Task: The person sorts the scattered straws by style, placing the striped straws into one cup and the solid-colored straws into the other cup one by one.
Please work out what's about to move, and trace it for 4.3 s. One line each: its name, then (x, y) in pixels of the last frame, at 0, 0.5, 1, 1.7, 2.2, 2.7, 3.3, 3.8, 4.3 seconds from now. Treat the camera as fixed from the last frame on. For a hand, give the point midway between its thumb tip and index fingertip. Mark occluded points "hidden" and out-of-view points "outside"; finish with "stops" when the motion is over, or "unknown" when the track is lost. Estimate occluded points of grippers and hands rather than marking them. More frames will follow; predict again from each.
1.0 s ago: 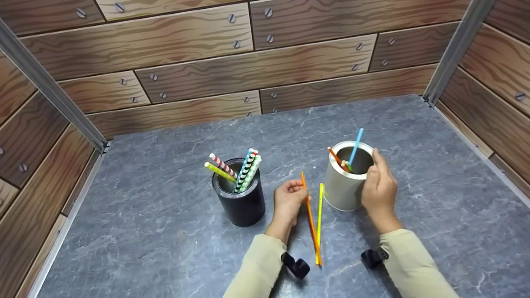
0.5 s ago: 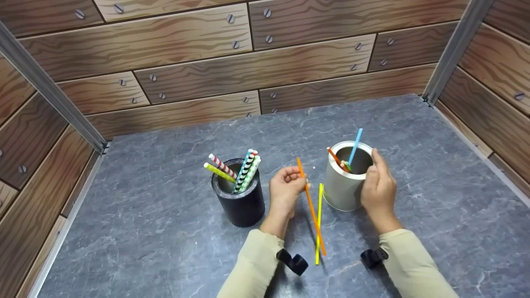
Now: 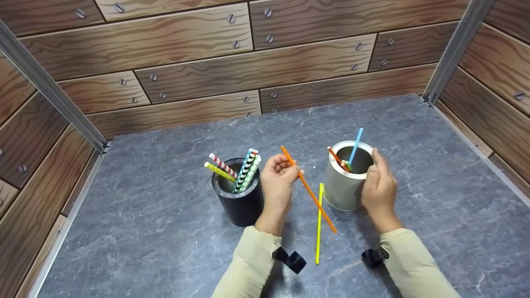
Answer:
orange straw: (309, 190) (306, 172) (306, 163) (313, 162) (325, 165) (335, 167) (340, 167) hidden hidden
left hand: (302, 168) (298, 160) (294, 161) (307, 166) (321, 168) (333, 171) (339, 173) (331, 181) (327, 194)

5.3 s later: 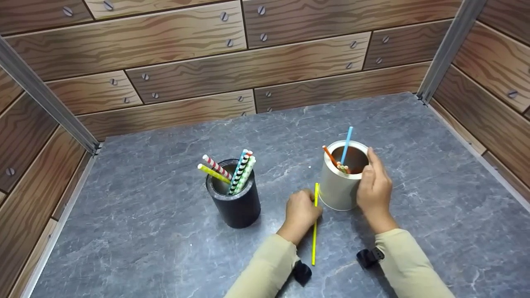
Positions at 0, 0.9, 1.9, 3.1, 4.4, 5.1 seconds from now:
yellow straw: (316, 223) (312, 224) (310, 224) (294, 164) (321, 166) hidden
left hand: (321, 209) (321, 210) (312, 205) (291, 164) (319, 170) unknown

